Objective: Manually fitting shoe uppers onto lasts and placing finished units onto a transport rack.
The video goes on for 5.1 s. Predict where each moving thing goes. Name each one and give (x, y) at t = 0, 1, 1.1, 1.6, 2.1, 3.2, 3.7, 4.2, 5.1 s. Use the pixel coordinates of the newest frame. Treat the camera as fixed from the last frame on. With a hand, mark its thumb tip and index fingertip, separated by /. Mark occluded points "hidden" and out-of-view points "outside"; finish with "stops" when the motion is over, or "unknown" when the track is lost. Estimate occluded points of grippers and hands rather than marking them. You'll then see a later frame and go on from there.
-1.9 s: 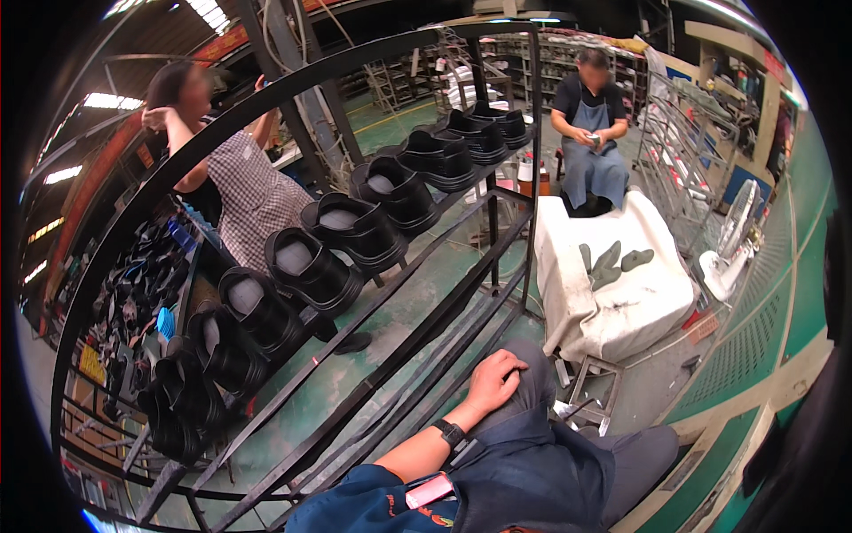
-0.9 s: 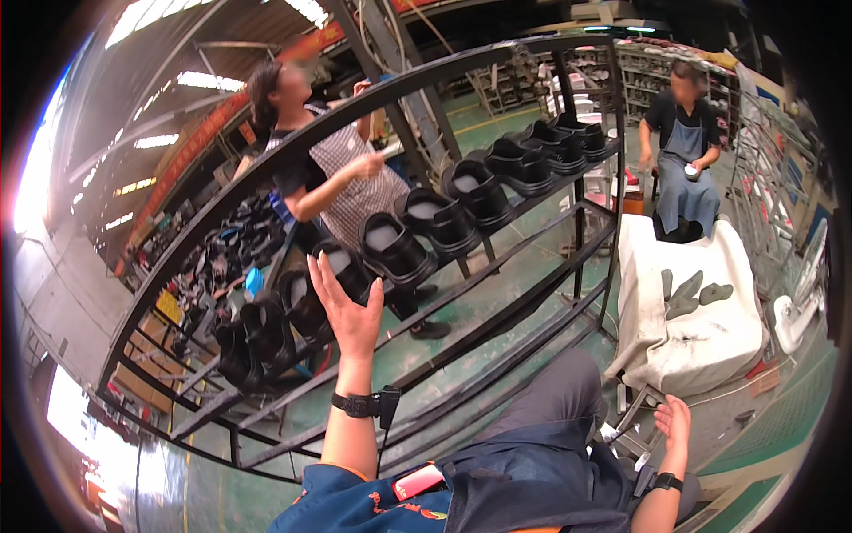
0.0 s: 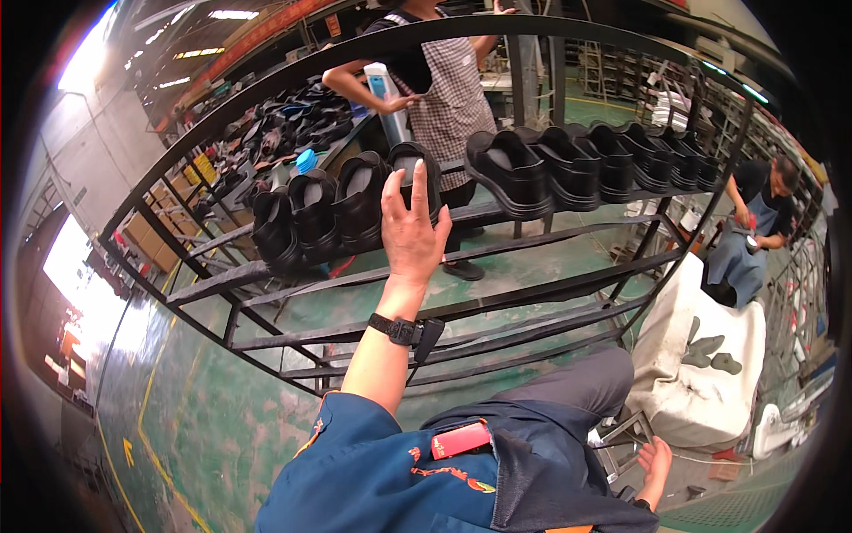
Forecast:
row of four black shoes: (341, 205) (224, 249) stops
pair of black shoes: (537, 171) (537, 171) (537, 171) (537, 171) (544, 169) (269, 312) stops
pair of black shoes: (627, 159) (627, 159) (627, 159) (627, 159) (627, 159) (627, 159) (627, 159) (616, 155) (515, 307)
left hand: (443, 211)/(421, 164) (256, 255)/(223, 228) (248, 255)/(214, 234) (340, 224)/(299, 192) (592, 194)/(562, 173) (270, 344)/(264, 337) (399, 355)/(408, 341) (659, 177)/(630, 134) (515, 352)/(492, 319)
right hand: (658, 437)/(655, 437) (657, 452)/(655, 452) (653, 450)/(650, 451) (638, 454)/(638, 450) (635, 454)/(635, 449) (643, 457)/(641, 456) (632, 457)/(630, 455) stops

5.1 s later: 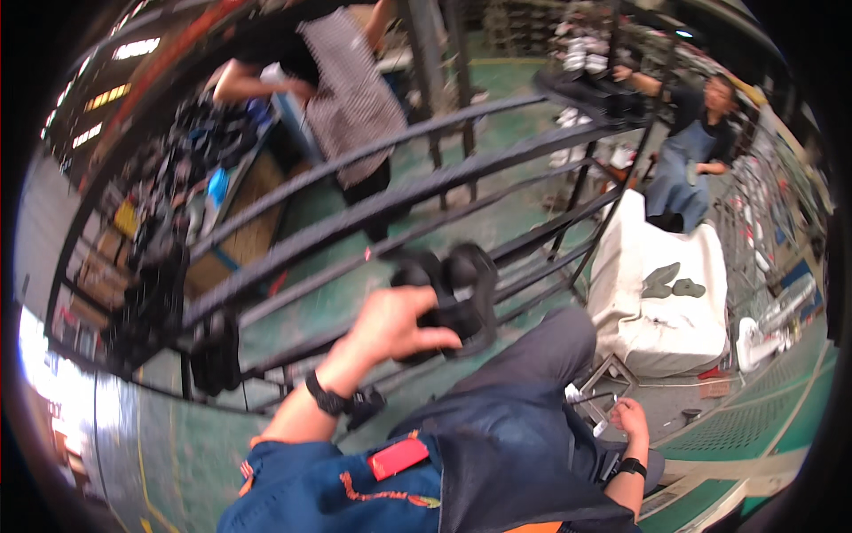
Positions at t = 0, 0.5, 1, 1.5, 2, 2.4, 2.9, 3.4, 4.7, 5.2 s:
pair of black shoes: (216, 352) (216, 352) (216, 352) (216, 352) (204, 367) stops
pair of black shoes: (446, 296) (274, 321) (260, 327) (237, 342) (244, 341) stops
pair of black shoes: (596, 96) (596, 96) (596, 96) (596, 96) (596, 96) (596, 96) (596, 96) (593, 97) (385, 273) (297, 311)
left hand: (458, 344)/(425, 314) (295, 359)/(274, 346) (295, 356)/(268, 344) (265, 377)/(242, 357) (200, 378)/(189, 392) (195, 381)/(185, 392) (428, 359)/(429, 348) (648, 119)/(640, 70) (402, 320)/(375, 302) (313, 350)/(296, 333)

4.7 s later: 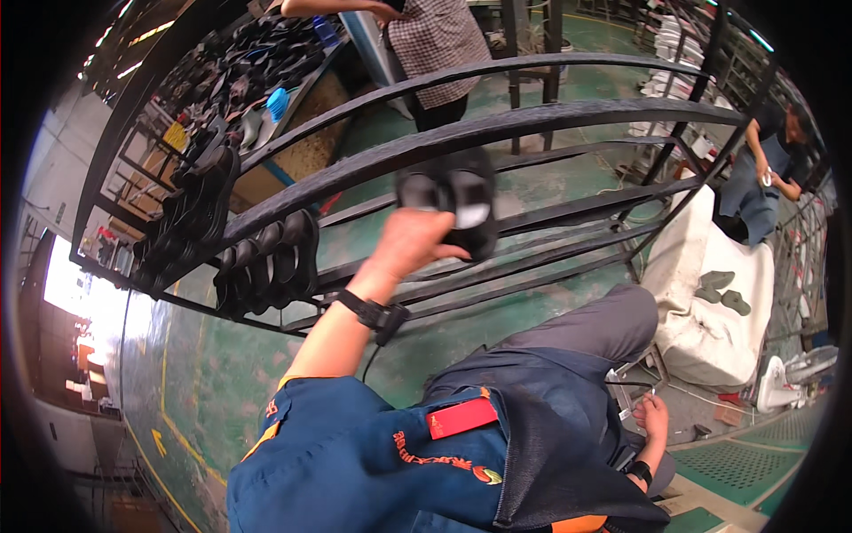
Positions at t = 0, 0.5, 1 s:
pair of black shoes: (449, 204) (345, 232) (342, 232)
left hand: (463, 257)/(438, 232) (358, 275)/(341, 255) (355, 262)/(339, 245)

